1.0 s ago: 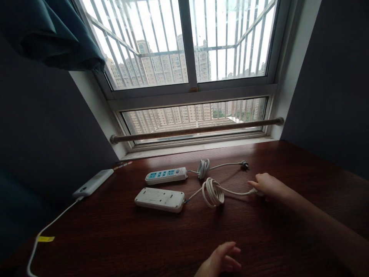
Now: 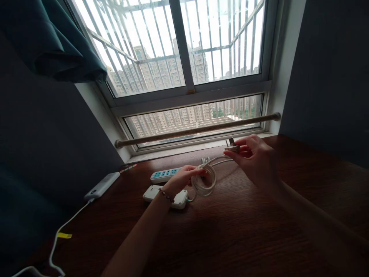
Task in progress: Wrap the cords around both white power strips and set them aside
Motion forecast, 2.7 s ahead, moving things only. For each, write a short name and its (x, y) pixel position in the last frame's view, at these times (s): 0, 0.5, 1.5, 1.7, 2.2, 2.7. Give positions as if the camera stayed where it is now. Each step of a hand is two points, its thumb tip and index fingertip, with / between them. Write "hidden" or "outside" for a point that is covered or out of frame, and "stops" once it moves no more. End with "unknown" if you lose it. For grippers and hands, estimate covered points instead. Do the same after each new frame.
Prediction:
left hand: (205, 170)/(208, 175) (203, 169)/(207, 171) (204, 166)/(211, 167) (201, 174)/(209, 164) (200, 186)/(200, 186) (205, 184)/(204, 174)
right hand: (225, 152)/(234, 146) (208, 177)/(212, 169) (209, 187)/(202, 178) (201, 188)/(200, 178) (202, 190)/(199, 172) (212, 187)/(212, 174)

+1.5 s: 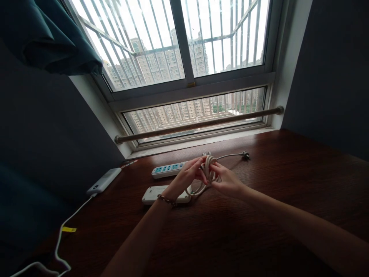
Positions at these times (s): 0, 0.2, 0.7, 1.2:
left hand: (206, 161)/(213, 161) (203, 168)/(211, 159) (202, 181)/(202, 180) (208, 178)/(207, 169)
right hand: (211, 182)/(204, 172) (203, 182)/(202, 173) (204, 184)/(201, 166) (214, 181)/(214, 169)

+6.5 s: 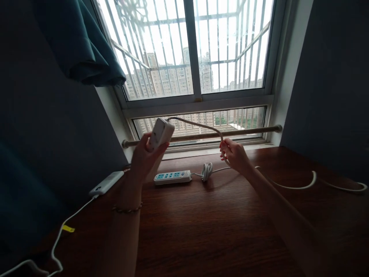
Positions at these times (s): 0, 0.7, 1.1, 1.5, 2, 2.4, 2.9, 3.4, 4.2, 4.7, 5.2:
large plain white power strip with cord: (157, 143) (207, 155) (223, 167) (215, 155) (201, 154) (217, 161) (234, 180) (225, 152) (204, 154) (223, 172) (224, 150)
left hand: (168, 144)/(160, 139) (201, 164)/(202, 149) (210, 169)/(219, 157) (211, 169)/(211, 145) (208, 160)/(200, 154) (212, 172)/(209, 163) (222, 180)/(230, 167) (225, 172)/(215, 146) (206, 164)/(198, 154) (215, 170)/(225, 161) (222, 168)/(214, 147)
right hand: (222, 142)/(221, 149) (214, 170)/(217, 170) (225, 158)/(232, 152) (217, 156)/(219, 156) (236, 158)/(240, 161) (230, 167)/(237, 170) (233, 170)/(235, 161) (223, 146)/(224, 155) (226, 161)/(236, 164) (227, 161)/(233, 160) (220, 155)/(224, 157)

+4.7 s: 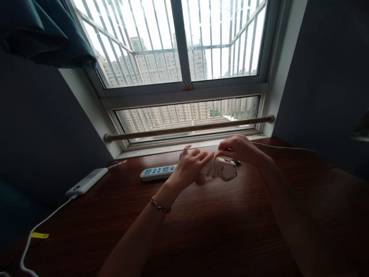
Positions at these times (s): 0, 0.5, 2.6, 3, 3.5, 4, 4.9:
large plain white power strip with cord: (212, 166) (213, 142) (221, 150) (181, 144) (200, 161) (216, 164) (211, 144)
left hand: (203, 164)/(214, 155) (210, 162)/(200, 139) (214, 172)/(208, 145) (189, 146)/(185, 145) (206, 156)/(205, 160) (212, 178)/(213, 158) (211, 168)/(198, 139)
right hand: (216, 154)/(222, 153) (209, 147)/(213, 150) (211, 143)/(209, 148) (225, 152)/(229, 152) (217, 148)/(226, 150) (217, 152)/(224, 155) unknown

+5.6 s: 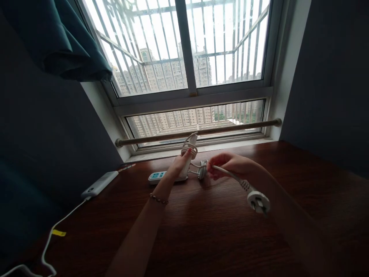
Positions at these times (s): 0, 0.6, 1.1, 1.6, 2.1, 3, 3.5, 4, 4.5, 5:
large plain white power strip with cord: (187, 155) (207, 171) (222, 174) (233, 179) (193, 148) (197, 150) (198, 157) (198, 151) (194, 149) (192, 138)
left hand: (192, 149)/(192, 159) (210, 184)/(210, 174) (205, 179)/(217, 161) (213, 187)/(223, 159) (194, 160)/(202, 152) (202, 167)/(210, 156) (192, 160)/(208, 155) (207, 167)/(210, 157) (207, 162)/(209, 155) (208, 167)/(200, 155)
right hand: (214, 173)/(210, 172) (214, 148)/(214, 155) (215, 153)/(218, 160) (221, 158)/(226, 161) (215, 145)/(213, 143) (234, 137)/(236, 138) (219, 153)/(215, 157) (214, 162)/(215, 165) (209, 156)/(205, 152) (211, 156)/(207, 152)

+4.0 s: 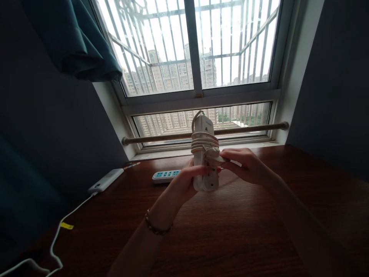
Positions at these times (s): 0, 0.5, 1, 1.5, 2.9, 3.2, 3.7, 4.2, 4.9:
large plain white power strip with cord: (205, 152) (201, 151) (199, 140) (190, 148) (232, 181) (245, 190) (248, 188) (250, 194) (250, 192)
left hand: (214, 169)/(217, 159) (214, 164)/(216, 157) (215, 169)/(206, 156) (204, 159)/(204, 151) (252, 201)/(248, 183) (258, 212)/(256, 189) (253, 203)/(255, 195) (246, 199)/(255, 200) (256, 205)/(245, 189)
right hand: (220, 165)/(222, 167) (216, 158)/(212, 154) (218, 158)/(214, 153) (196, 172)/(201, 161) (255, 213)/(256, 196) (266, 199)/(263, 187) (276, 201)/(271, 183) (277, 215)/(277, 194) (261, 210)/(267, 194)

